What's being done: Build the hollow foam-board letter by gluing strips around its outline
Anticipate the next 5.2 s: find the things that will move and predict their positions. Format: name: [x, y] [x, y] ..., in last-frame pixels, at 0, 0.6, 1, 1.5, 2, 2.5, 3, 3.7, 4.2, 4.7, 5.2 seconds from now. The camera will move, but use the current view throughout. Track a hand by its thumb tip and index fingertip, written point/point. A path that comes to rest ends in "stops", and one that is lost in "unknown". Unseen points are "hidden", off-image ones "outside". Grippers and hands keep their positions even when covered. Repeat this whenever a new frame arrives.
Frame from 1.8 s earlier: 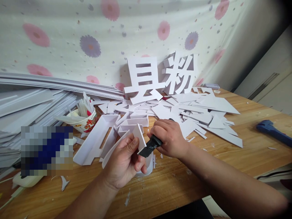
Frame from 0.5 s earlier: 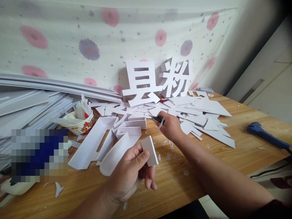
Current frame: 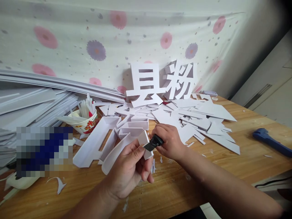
small white foam-board strip: [146, 145] [148, 148] [147, 148] [155, 158] [136, 137] [137, 133] [145, 144] [143, 137] [142, 135] [127, 132] [135, 138]
black utility knife: [157, 141] [160, 131] [158, 138] [156, 131] [162, 133] [171, 136] [171, 136] [171, 136] [171, 136] [157, 135] [154, 139]
left hand: [145, 144]/[148, 152] [148, 148]/[151, 157] [148, 147]/[148, 159] [153, 153]/[156, 161] [138, 133]/[137, 130] [140, 136]/[141, 134] [144, 141]/[142, 144] [142, 135]/[139, 140] [140, 135]/[138, 136] [130, 129]/[126, 129] [136, 132]/[136, 133]
right hand: [151, 136]/[154, 141] [155, 130]/[156, 132] [154, 134]/[154, 137] [153, 131]/[154, 130] [155, 137]/[156, 135] [145, 133]/[145, 132] [146, 135]/[153, 141] [146, 137]/[144, 126] [145, 144]/[151, 140] [155, 139]/[152, 136] [148, 141]/[151, 139]

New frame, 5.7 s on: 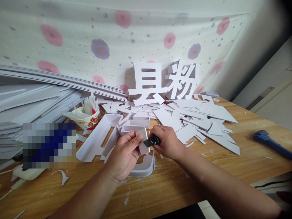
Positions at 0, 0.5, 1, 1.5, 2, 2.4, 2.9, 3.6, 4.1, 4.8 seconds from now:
small white foam-board strip: [143, 141] [146, 147] [146, 147] [148, 152] [145, 144] [147, 140] [148, 138] [142, 134] [147, 139] [150, 145]
black utility knife: [155, 140] [158, 136] [157, 138] [158, 128] [160, 136] [160, 133] [161, 133] [156, 139] [157, 139] [158, 136]
left hand: [146, 135]/[145, 136] [148, 139]/[149, 140] [147, 140]/[147, 141] [153, 143]/[149, 149] [148, 136]/[145, 140] [143, 135]/[150, 138] [150, 140]/[147, 133] [148, 138]/[145, 136] [151, 142]/[150, 141] [153, 147]/[152, 149]
right hand: [150, 138]/[151, 139] [153, 134]/[153, 135] [153, 137]/[153, 138] [152, 127]/[156, 130] [147, 135]/[150, 137] [149, 130]/[151, 133] [150, 131]/[149, 131] [153, 139]/[151, 139] [154, 139]/[152, 139] [154, 135]/[153, 136]

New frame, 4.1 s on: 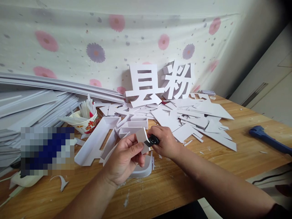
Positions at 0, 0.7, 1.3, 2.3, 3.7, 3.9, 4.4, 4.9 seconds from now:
small white foam-board strip: [143, 140] [147, 146] [155, 157] [140, 138] [143, 141] [143, 141] [145, 144] [145, 145]
black utility knife: [154, 140] [155, 136] [158, 124] [153, 139] [153, 140] [154, 139] [156, 135] [154, 139]
left hand: [147, 143]/[146, 142] [149, 148]/[148, 150] [154, 153]/[153, 153] [146, 141]/[143, 141] [148, 143]/[147, 141] [148, 144]/[147, 143] [149, 145]/[148, 145] [149, 145]/[150, 143]
right hand: [151, 139]/[149, 139] [151, 135]/[150, 136] [152, 126]/[153, 127] [147, 140]/[148, 140] [149, 139]/[148, 140] [149, 139]/[148, 139] [150, 135]/[150, 136] [149, 140]/[148, 140]

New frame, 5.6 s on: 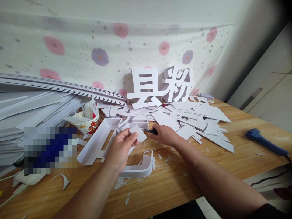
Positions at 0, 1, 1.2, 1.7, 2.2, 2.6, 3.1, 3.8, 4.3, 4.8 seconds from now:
small white foam-board strip: [138, 134] [142, 133] [144, 142] [145, 149] [147, 151] [148, 153] [148, 152] [148, 152] [144, 145] [148, 138]
black utility knife: [157, 132] [151, 139] [151, 139] [151, 139] [151, 139] [151, 139] [151, 139] [151, 139] [151, 139] hidden
left hand: [140, 133]/[139, 133] [141, 136]/[139, 134] [142, 139]/[143, 139] [142, 150]/[143, 152] [143, 151]/[142, 156] [144, 150]/[145, 155] [144, 149]/[145, 155] [144, 149]/[145, 154] [140, 144]/[141, 147] [143, 135]/[143, 142]
right hand: [150, 135]/[153, 133] [146, 132]/[150, 135] [145, 137]/[149, 139] [147, 147]/[153, 149] [150, 148]/[153, 150] [151, 155]/[150, 155] [151, 155]/[152, 156] [152, 143]/[153, 144] [147, 142]/[148, 144] [151, 133]/[150, 133]

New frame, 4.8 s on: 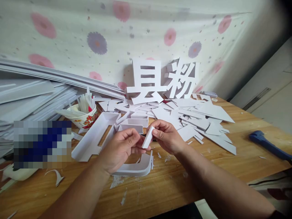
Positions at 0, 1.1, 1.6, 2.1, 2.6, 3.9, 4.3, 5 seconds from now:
small white foam-board strip: [148, 137] [123, 125] [133, 128] [135, 128] [137, 129] [139, 133] [141, 136] [145, 141]
black utility knife: hidden [158, 127] [158, 133] [152, 139] [151, 140] [153, 142] [153, 142] [159, 129]
left hand: [143, 135]/[142, 142] [127, 125]/[126, 132] [138, 131]/[136, 138] [141, 132]/[135, 139] [143, 133]/[135, 142] [145, 139]/[137, 144] [146, 141]/[141, 147] [151, 147]/[146, 156]
right hand: [152, 132]/[151, 132] [153, 131]/[152, 125] [146, 141]/[147, 136] [151, 141]/[150, 140] [150, 141]/[151, 141] [151, 144]/[151, 144] [149, 141]/[151, 142] [154, 131]/[157, 133]

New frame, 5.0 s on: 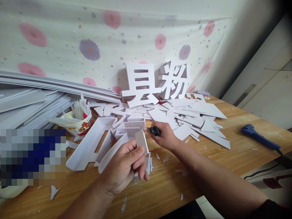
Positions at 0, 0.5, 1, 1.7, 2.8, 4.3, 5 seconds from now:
black utility knife: [156, 131] [154, 137] [154, 141] [163, 132] [161, 131] [158, 133] [158, 132]
left hand: [148, 148]/[143, 158] [148, 150]/[146, 158] [148, 150]/[147, 157] [148, 151]/[141, 158] [11, 182]/[24, 169] [143, 147]/[133, 155] [122, 137]/[124, 147]
right hand: [150, 133]/[154, 134] [149, 138]/[151, 138] [148, 139]/[152, 141] [150, 132]/[151, 134] [147, 131]/[152, 132] [145, 135]/[151, 137] [145, 134]/[150, 136]

